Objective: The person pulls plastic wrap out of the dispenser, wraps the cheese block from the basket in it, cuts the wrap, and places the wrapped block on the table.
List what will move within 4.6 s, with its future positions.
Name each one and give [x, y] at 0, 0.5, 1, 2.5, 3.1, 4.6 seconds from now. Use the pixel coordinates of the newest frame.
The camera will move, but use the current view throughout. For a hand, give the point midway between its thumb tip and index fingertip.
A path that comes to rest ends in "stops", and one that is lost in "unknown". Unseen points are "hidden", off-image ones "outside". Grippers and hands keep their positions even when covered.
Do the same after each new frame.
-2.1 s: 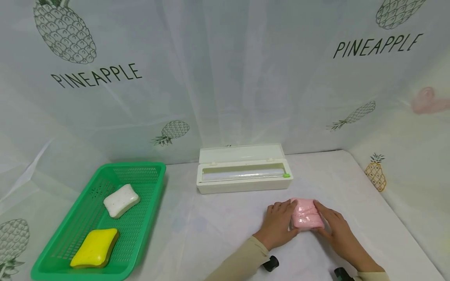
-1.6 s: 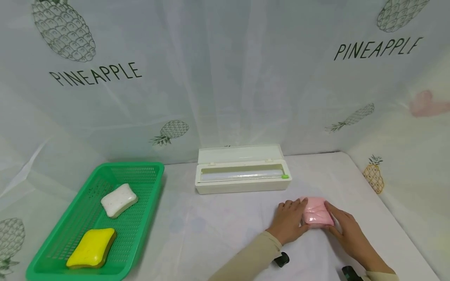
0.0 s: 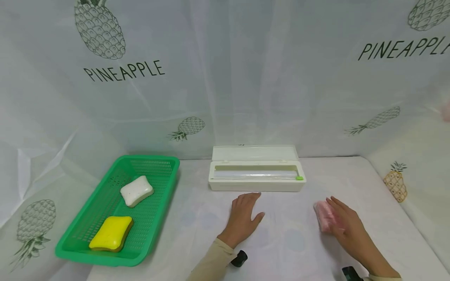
left hand: [265, 206] [230, 184] [227, 180] [225, 177] [223, 175] [220, 173]
right hand: [332, 213] [304, 199] [287, 182] [285, 176] [286, 175] [296, 172]

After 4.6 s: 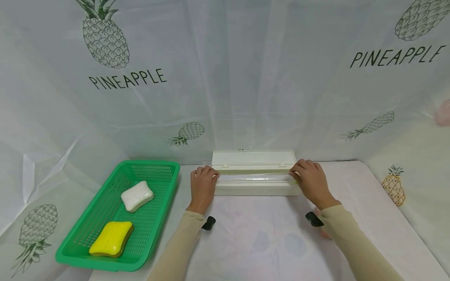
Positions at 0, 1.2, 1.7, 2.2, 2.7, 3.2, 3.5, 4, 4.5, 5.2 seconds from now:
clear plastic wrap sheet: [254, 177] [256, 174] [256, 172] [258, 170] [258, 167] [258, 161] [258, 158] [257, 152] [256, 148] [256, 147]
left hand: [219, 177] [216, 172] [214, 168] [212, 163] [210, 154] [207, 144] [206, 136] [203, 126] [200, 118] [198, 117]
right hand: [294, 175] [303, 170] [307, 168] [312, 164] [316, 155] [318, 144] [319, 137] [319, 123] [320, 113] [321, 112]

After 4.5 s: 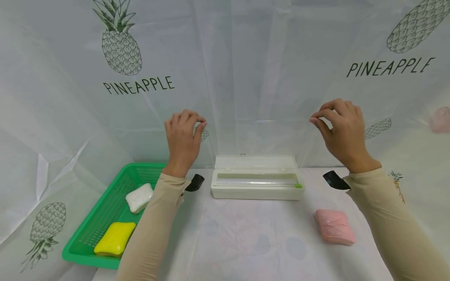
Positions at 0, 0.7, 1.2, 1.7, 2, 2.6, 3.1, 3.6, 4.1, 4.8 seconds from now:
clear plastic wrap sheet: [258, 151] [258, 150] [262, 176] [259, 228] [258, 235] stops
left hand: [206, 121] [204, 121] [205, 188] [215, 261] [218, 279] outside outside [176, 219] [150, 198] [146, 195]
right hand: [317, 118] [318, 117] [329, 182] [312, 268] outside outside outside outside stops

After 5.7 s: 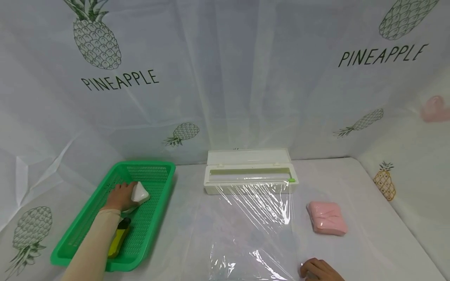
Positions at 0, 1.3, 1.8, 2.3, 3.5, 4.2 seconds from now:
white cheese block: [137, 194] [154, 179] [201, 205] [235, 231] [256, 244] [252, 240]
left hand: [134, 195] [152, 182] [202, 208] [239, 235] [263, 248] [229, 279]

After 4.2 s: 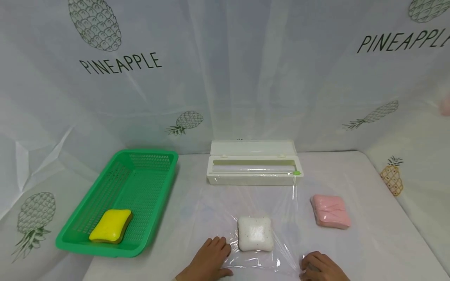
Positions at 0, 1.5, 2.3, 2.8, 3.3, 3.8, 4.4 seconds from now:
white cheese block: [255, 233] [255, 233] [254, 230] [254, 229] [255, 225] [253, 218] [254, 207]
clear plastic wrap sheet: [256, 224] [257, 215] [256, 213] [256, 213] [255, 210] [254, 204] [254, 199]
left hand: [231, 269] [230, 234] [251, 248] [250, 247] [249, 236] [249, 219] [253, 213]
right hand: outside [299, 236] [263, 247] [265, 244] [265, 234] [261, 224] [261, 206]

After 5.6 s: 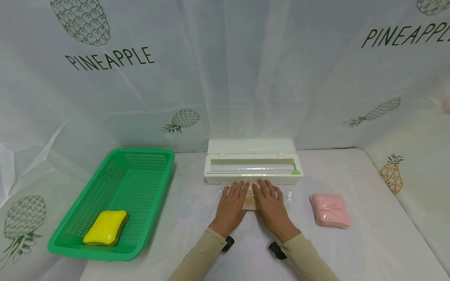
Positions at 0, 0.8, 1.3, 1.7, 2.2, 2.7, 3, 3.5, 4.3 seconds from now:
left hand: [248, 199] [248, 197] [251, 197] [265, 195] [284, 179] [295, 172] [299, 173] [301, 172] [297, 171]
right hand: [258, 198] [258, 195] [268, 194] [284, 189] [300, 179] [299, 173] [299, 172] [296, 173] [295, 173]

